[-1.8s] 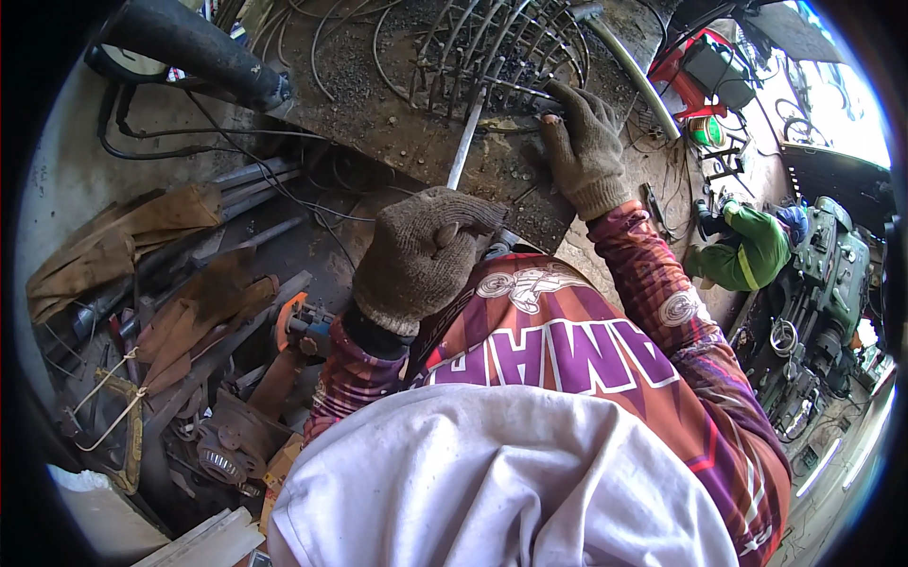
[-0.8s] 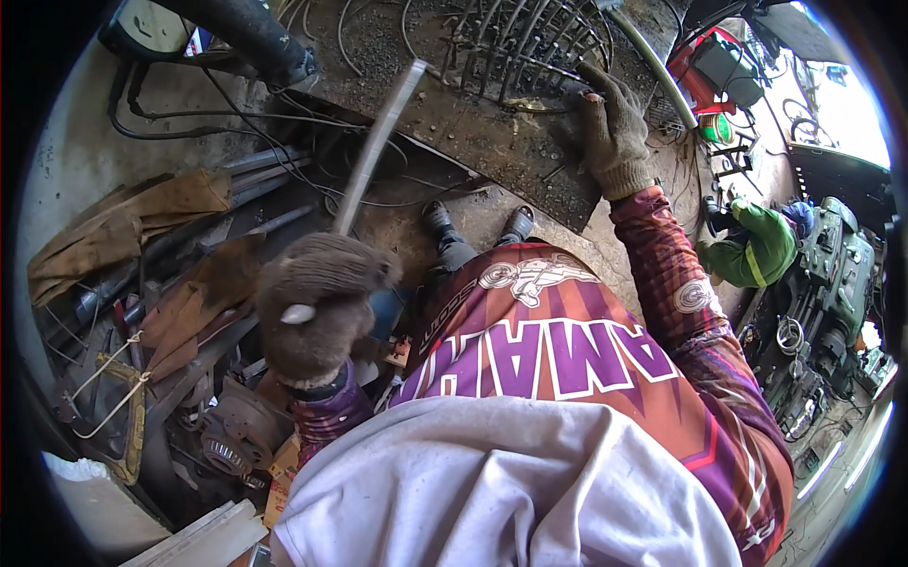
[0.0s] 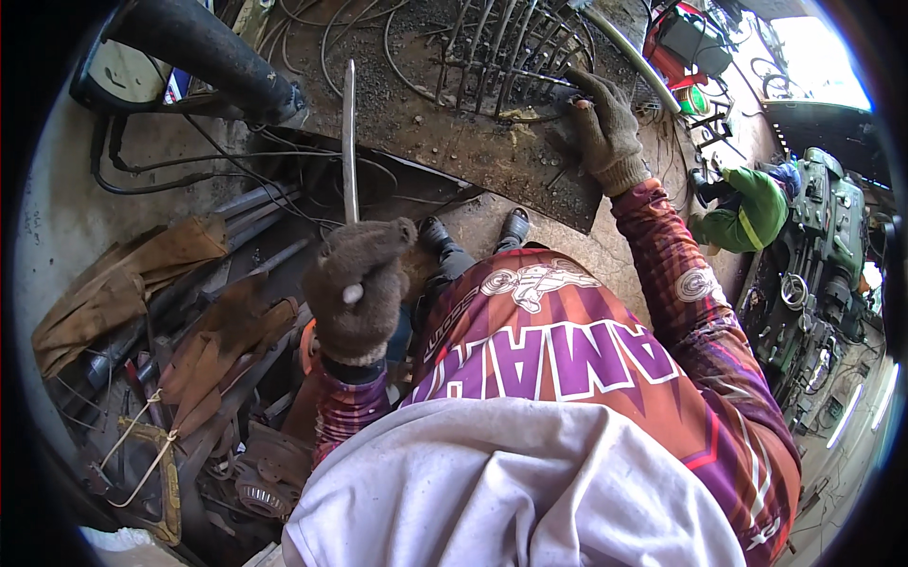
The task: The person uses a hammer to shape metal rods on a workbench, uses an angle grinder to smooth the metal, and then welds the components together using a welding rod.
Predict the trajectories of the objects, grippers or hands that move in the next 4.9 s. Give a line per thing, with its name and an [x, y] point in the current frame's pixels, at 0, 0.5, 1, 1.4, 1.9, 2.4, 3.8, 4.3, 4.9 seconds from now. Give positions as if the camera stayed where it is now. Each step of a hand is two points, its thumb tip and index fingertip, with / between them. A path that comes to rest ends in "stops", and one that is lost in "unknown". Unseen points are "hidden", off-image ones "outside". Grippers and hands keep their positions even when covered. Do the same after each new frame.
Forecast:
T-shaped steel chipping hammer: [349, 163] [597, 121] [591, 161] [547, 185] [529, 166] [511, 167] [503, 160] [509, 158] [543, 205]
left hand: [394, 252]/[401, 234] [628, 277]/[648, 260] [567, 288]/[645, 255] [351, 102]/[367, 78] [375, 86]/[390, 63] [379, 90]/[393, 74] [380, 92]/[400, 76] stops
right hand: [576, 102]/[571, 70] [704, 230]/[573, 177] [640, 250]/[618, 202] [568, 259]/[567, 226] [548, 227]/[547, 197] [511, 227]/[518, 195] [491, 221]/[496, 187] [505, 218]/[515, 181] [553, 296]/[557, 250]

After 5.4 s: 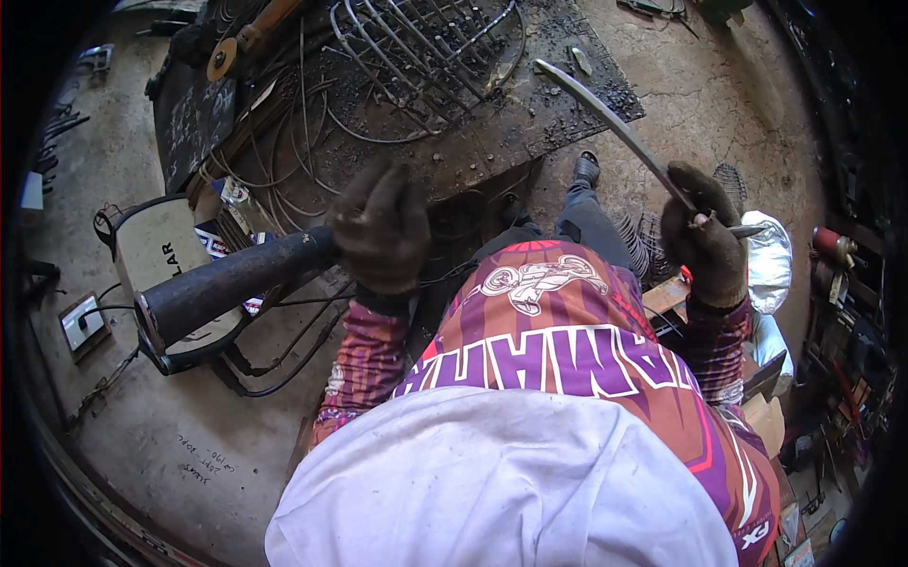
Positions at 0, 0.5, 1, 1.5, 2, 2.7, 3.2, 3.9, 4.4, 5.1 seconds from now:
T-shaped steel chipping hammer: [624, 132] [349, 215] [333, 147] [343, 132] [339, 133] [354, 148] stops
left hand: [405, 187]/[400, 164] [389, 204]/[413, 186] [367, 165]/[353, 151] [367, 145]/[341, 126] [358, 156]/[334, 131] [498, 206]/[489, 180] [526, 304]/[510, 252] [543, 290]/[531, 234] [641, 272]/[618, 226] [639, 267]/[607, 234]
right hand: [703, 219]/[667, 168] [488, 237]/[468, 196] [602, 211]/[596, 189] [628, 220]/[631, 204] [647, 248]/[653, 247] [656, 235]/[659, 235] [681, 172]/[681, 179] [672, 188]/[672, 193] [669, 9]/[663, 6] outside

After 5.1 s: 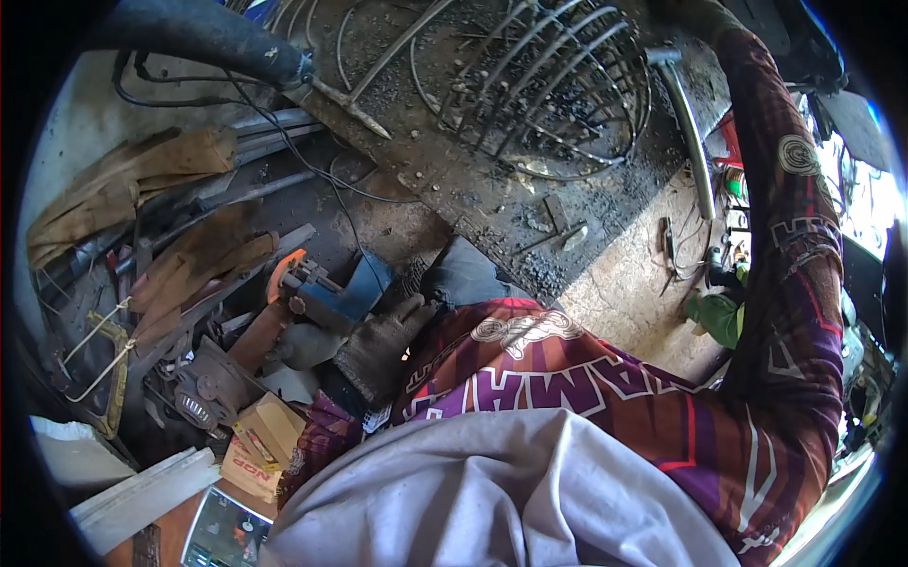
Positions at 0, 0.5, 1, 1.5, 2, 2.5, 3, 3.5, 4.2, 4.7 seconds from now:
orange angle grinder: hidden hidden hidden [643, 459] [566, 328] [564, 284] [558, 278] [556, 278] [551, 272] [552, 270]
left hand: [421, 344]/[431, 304] [411, 342]/[418, 299] [772, 303]/[778, 180] [655, 374]/[670, 307] [604, 352]/[610, 302] [582, 349]/[595, 301] [575, 340]/[588, 297] [574, 345]/[589, 299] [572, 338]/[586, 293] [571, 333]/[588, 290]
right hand: [654, 4]/outside [723, 31]/[734, 34] [792, 236]/[803, 245] [604, 410]/[611, 357] [557, 399]/[589, 342] [538, 401]/[579, 359] [532, 400]/[575, 358] [529, 397]/[572, 356] [529, 395]/[570, 351] [528, 399]/[578, 351]

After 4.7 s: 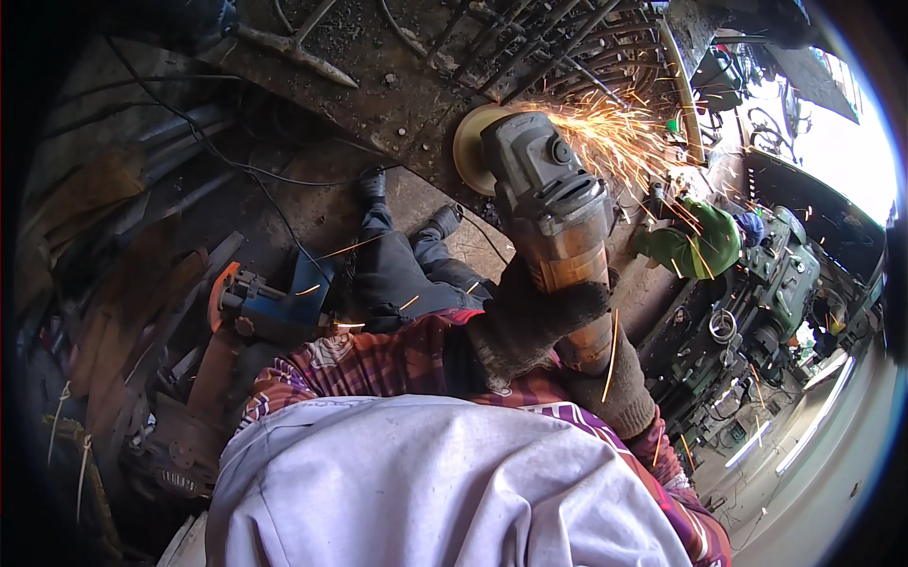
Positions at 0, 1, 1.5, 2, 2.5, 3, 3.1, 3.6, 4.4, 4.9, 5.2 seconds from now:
T-shaped steel chipping hammer: [312, 20] [312, 20] [312, 20] [312, 20] [312, 20] [312, 20] [312, 20] [312, 20] [312, 20] outside outside
orange angle grinder: [560, 230] [563, 228] [570, 244] [645, 243] [722, 205] [710, 34] [699, 17] outside [695, 15] stops
metal-handled club hammer: [681, 79] [681, 79] [681, 79] [681, 79] [681, 79] [681, 79] [681, 79] [681, 79] [640, 37] [654, 57] [598, 128]
left hand: [599, 297]/[594, 245] [598, 285]/[594, 240] [605, 323]/[594, 242] [637, 276]/[639, 209] [688, 245]/[676, 159] [382, 320]/[369, 292] [385, 349]/[374, 325] [389, 385]/[383, 349] [391, 335]/[380, 293] [265, 79]/[277, 18] [264, 84]/[291, 43]
right hand: [545, 375]/[581, 310] [535, 376]/[576, 303] [554, 364]/[587, 304] [609, 344]/[574, 286] [611, 256]/[618, 237] [675, 85]/[672, 81] [672, 65]/[669, 62] [652, 43]/[645, 35] [608, 43]/[626, 26] [628, 76]/[630, 69] [566, 178]/[563, 145]

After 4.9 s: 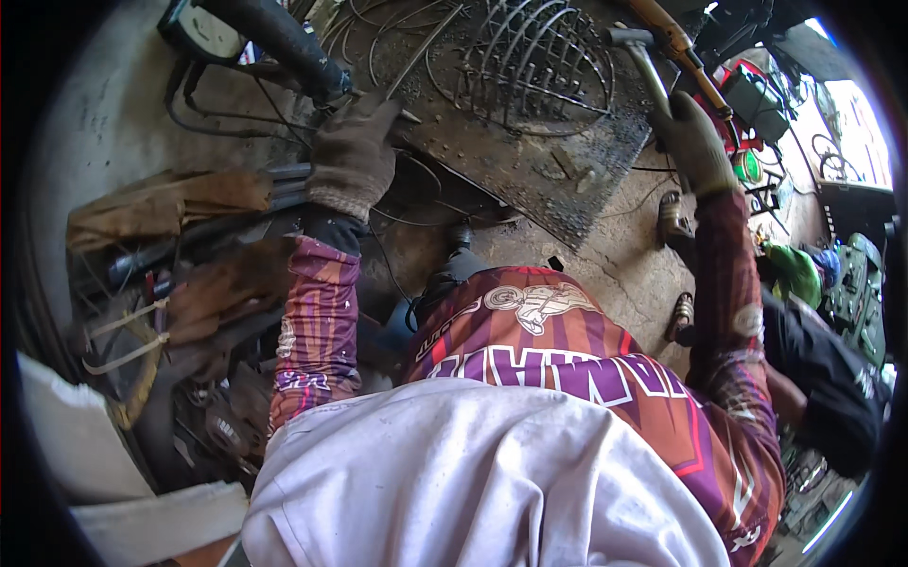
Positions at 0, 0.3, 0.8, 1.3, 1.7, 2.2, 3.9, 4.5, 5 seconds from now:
T-shaped steel chipping hammer: [418, 57] [424, 68] [367, 101] [369, 101] [391, 75] [429, 59] [433, 59] [421, 69] [424, 66]
metal-handled club hammer: [655, 88] [603, 135] [621, 171] [619, 171] [608, 180] [598, 185] [477, 172] [492, 161] [497, 152]
left hand: [389, 129]/[395, 89] [387, 136]/[404, 109] [297, 115]/[294, 108] [284, 94]/[285, 86] [327, 44]/[329, 31] [395, 14]/[404, 1] [389, 3]/outside [369, 26]/[370, 16] [366, 15]/[364, 9]
right hand: [651, 113]/[656, 109] [603, 194]/[603, 174] [604, 217]/[610, 196] [605, 220]/[609, 197] [597, 229]/[600, 209] [587, 233]/[590, 213] [510, 205]/[513, 169] [515, 196]/[531, 176] [531, 188]/[539, 162]

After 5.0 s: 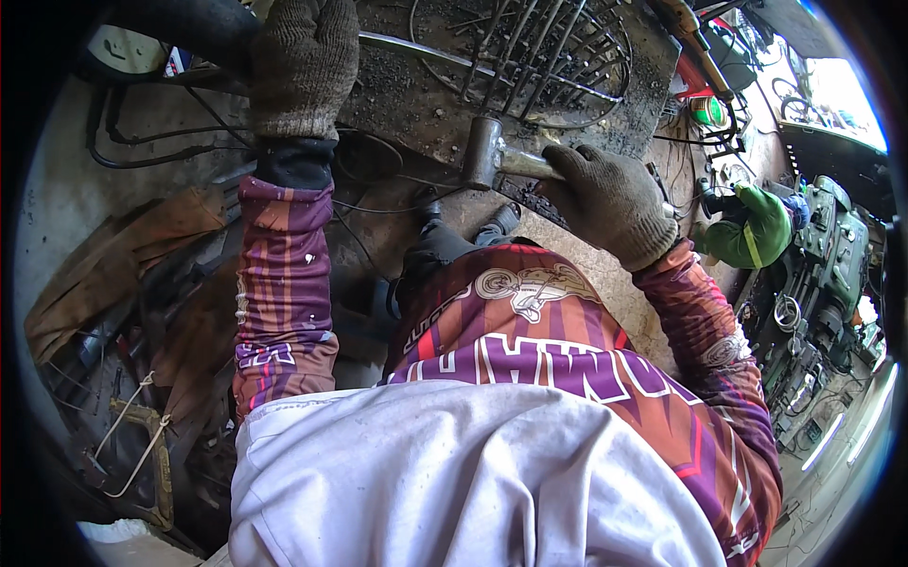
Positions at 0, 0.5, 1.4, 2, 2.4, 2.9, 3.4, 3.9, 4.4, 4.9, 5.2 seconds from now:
T-shaped steel chipping hammer: [404, 45] [407, 48] [414, 51] [418, 55] [414, 56] [400, 61] [411, 70] [359, 46] [334, 52] [351, 57] [392, 70]
metal-handled club hammer: [533, 166] [512, 206] [547, 152] [543, 180] [545, 149] [582, 206] [540, 239] [507, 231] [506, 239] [510, 233] [531, 218]
left hand: outside outside outside [360, 6]/outside [336, 19]/[325, 8] [340, 22]/[339, 5] [351, 32]/[348, 4] [317, 13]/outside [303, 24]/[299, 1] [310, 46]/[301, 25] [346, 51]/[339, 32]
right hand: [550, 188]/[555, 157] [526, 210]/[536, 180] [558, 175]/[570, 153] [556, 197]/[567, 172] [560, 167]/[567, 138] [575, 243]/[573, 218] [526, 258]/[516, 238] [491, 258]/[489, 230] [497, 267]/[495, 225] [500, 261]/[494, 225] [517, 241]/[498, 230]

